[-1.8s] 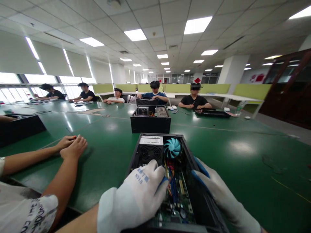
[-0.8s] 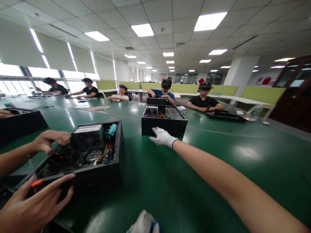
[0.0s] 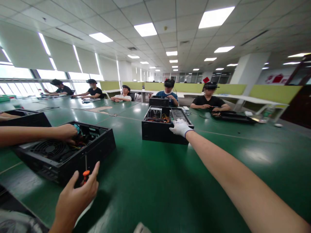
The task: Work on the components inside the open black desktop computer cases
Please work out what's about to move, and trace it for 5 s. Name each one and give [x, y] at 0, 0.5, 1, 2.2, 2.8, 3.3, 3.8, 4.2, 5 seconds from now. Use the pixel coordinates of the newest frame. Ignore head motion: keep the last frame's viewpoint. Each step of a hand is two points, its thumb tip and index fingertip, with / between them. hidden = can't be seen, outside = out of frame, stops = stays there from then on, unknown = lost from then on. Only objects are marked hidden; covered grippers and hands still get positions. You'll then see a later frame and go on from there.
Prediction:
black computer case with blue motherboard: [167, 124] [183, 145] [240, 213] outside outside stops
black CPU cooler with metal heatsink: hidden hidden [206, 183] [206, 183] [200, 201] [230, 214] stops
left hand: [91, 179]/[105, 174] [82, 192]/[106, 187] outside/[181, 229] outside [213, 202]/[207, 200] [208, 202]/[204, 198] [208, 209]/[204, 198] [209, 205]/[202, 195] [209, 205]/[201, 195]
right hand: [171, 128]/[173, 123] [190, 156]/[193, 148] outside unknown

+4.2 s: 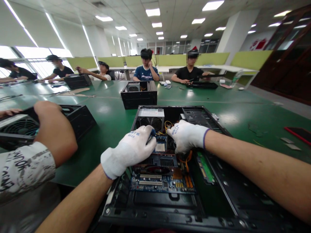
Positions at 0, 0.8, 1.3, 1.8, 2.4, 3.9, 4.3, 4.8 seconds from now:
black CPU cooler with metal heatsink: [172, 142] [171, 142] [171, 141] [169, 139] [165, 137] [168, 136] [165, 138] [164, 138]
graphics card with black heatsink: [154, 162] [154, 162] [154, 162] [154, 162] [154, 162] [160, 167] [160, 169] [162, 169]
left hand: [154, 137]/[153, 134] [154, 137]/[153, 134] [154, 137]/[153, 135] [154, 137]/[152, 136] [153, 139]/[153, 136] [159, 155]/[151, 160] [158, 158]/[153, 162] [157, 159]/[153, 162]
right hand: [174, 152]/[172, 138] [173, 150]/[170, 136] [175, 144]/[169, 133] [172, 142]/[170, 131] [165, 143]/[166, 132] [168, 144]/[169, 132] [166, 147]/[167, 135] [164, 145]/[165, 133]

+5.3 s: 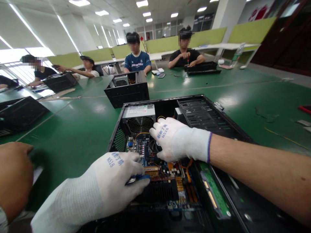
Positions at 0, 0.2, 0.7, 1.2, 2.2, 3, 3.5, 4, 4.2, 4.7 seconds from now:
black CPU cooler with metal heatsink: [155, 146] [157, 146] [157, 149] [160, 152] [167, 130] [168, 131] [169, 133] [169, 134] stops
graphics card with black heatsink: [155, 192] [156, 190] [156, 191] [156, 191] [154, 191] [150, 183] [149, 183] [148, 185] stops
left hand: [147, 177]/[141, 180] [146, 177]/[142, 180] [145, 177]/[141, 181] [146, 177]/[144, 179] [145, 176]/[144, 180] [139, 191]/[145, 181] [139, 193]/[145, 182] [137, 194]/[143, 184] [136, 194]/[143, 182] [133, 198]/[142, 185]
right hand: [159, 154]/[156, 138] [161, 155]/[155, 138] [163, 157]/[153, 141] [168, 157]/[154, 144] [169, 138]/[169, 124] [173, 142]/[169, 127] [171, 146]/[169, 129] [171, 155]/[166, 138] [172, 158]/[167, 139] [171, 150]/[168, 129]

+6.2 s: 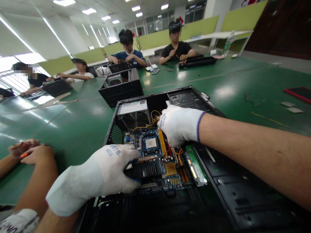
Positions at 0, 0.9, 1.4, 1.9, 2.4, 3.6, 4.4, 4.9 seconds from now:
graphics card with black heatsink: [142, 170] [143, 172] [143, 171] [143, 167] [145, 169] [149, 172] [141, 182] [141, 182]
left hand: [136, 180]/[137, 169] [138, 181]/[142, 163] [137, 180]/[141, 165] [135, 176]/[140, 166] [141, 183]/[144, 161] [145, 195]/[144, 166] [149, 184]/[147, 157] [152, 147]/[151, 141]
right hand: [169, 143]/[166, 133] [170, 144]/[166, 134] [163, 144]/[156, 132] [170, 154]/[163, 142] [164, 145]/[157, 132] [160, 113]/[161, 111] [157, 117]/[160, 110] [155, 118]/[159, 110]

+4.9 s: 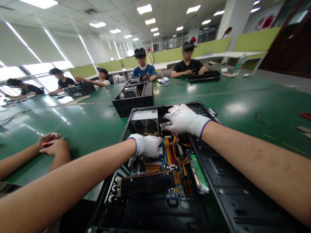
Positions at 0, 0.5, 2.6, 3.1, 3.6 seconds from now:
black computer case with blue motherboard: [170, 168] [170, 168] [157, 169] [85, 163] [27, 158]
black CPU cooler with metal heatsink: [164, 127] [167, 126] [154, 129] hidden hidden
left hand: [159, 154]/[158, 148] [154, 156]/[157, 147] [145, 156]/[144, 155] [97, 216]/[100, 212] [43, 191]/[28, 175]

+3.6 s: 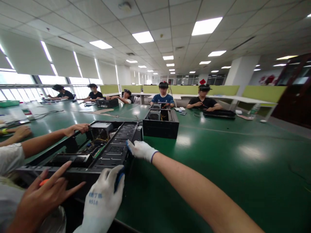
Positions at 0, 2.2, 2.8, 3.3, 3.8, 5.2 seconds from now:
black computer case with blue motherboard: [92, 155] [113, 145] stops
black computer case with yellow-labelled power supply: [161, 122] [218, 205] [221, 210] stops
round black CPU fan: hidden [200, 182] [194, 181] [205, 185] [215, 189] [215, 187]
left hand: [101, 192]/[102, 171] [132, 151]/[136, 145] [134, 153]/[137, 149] [204, 204]/[200, 195] [186, 191]/[190, 178] [188, 190]/[189, 182]

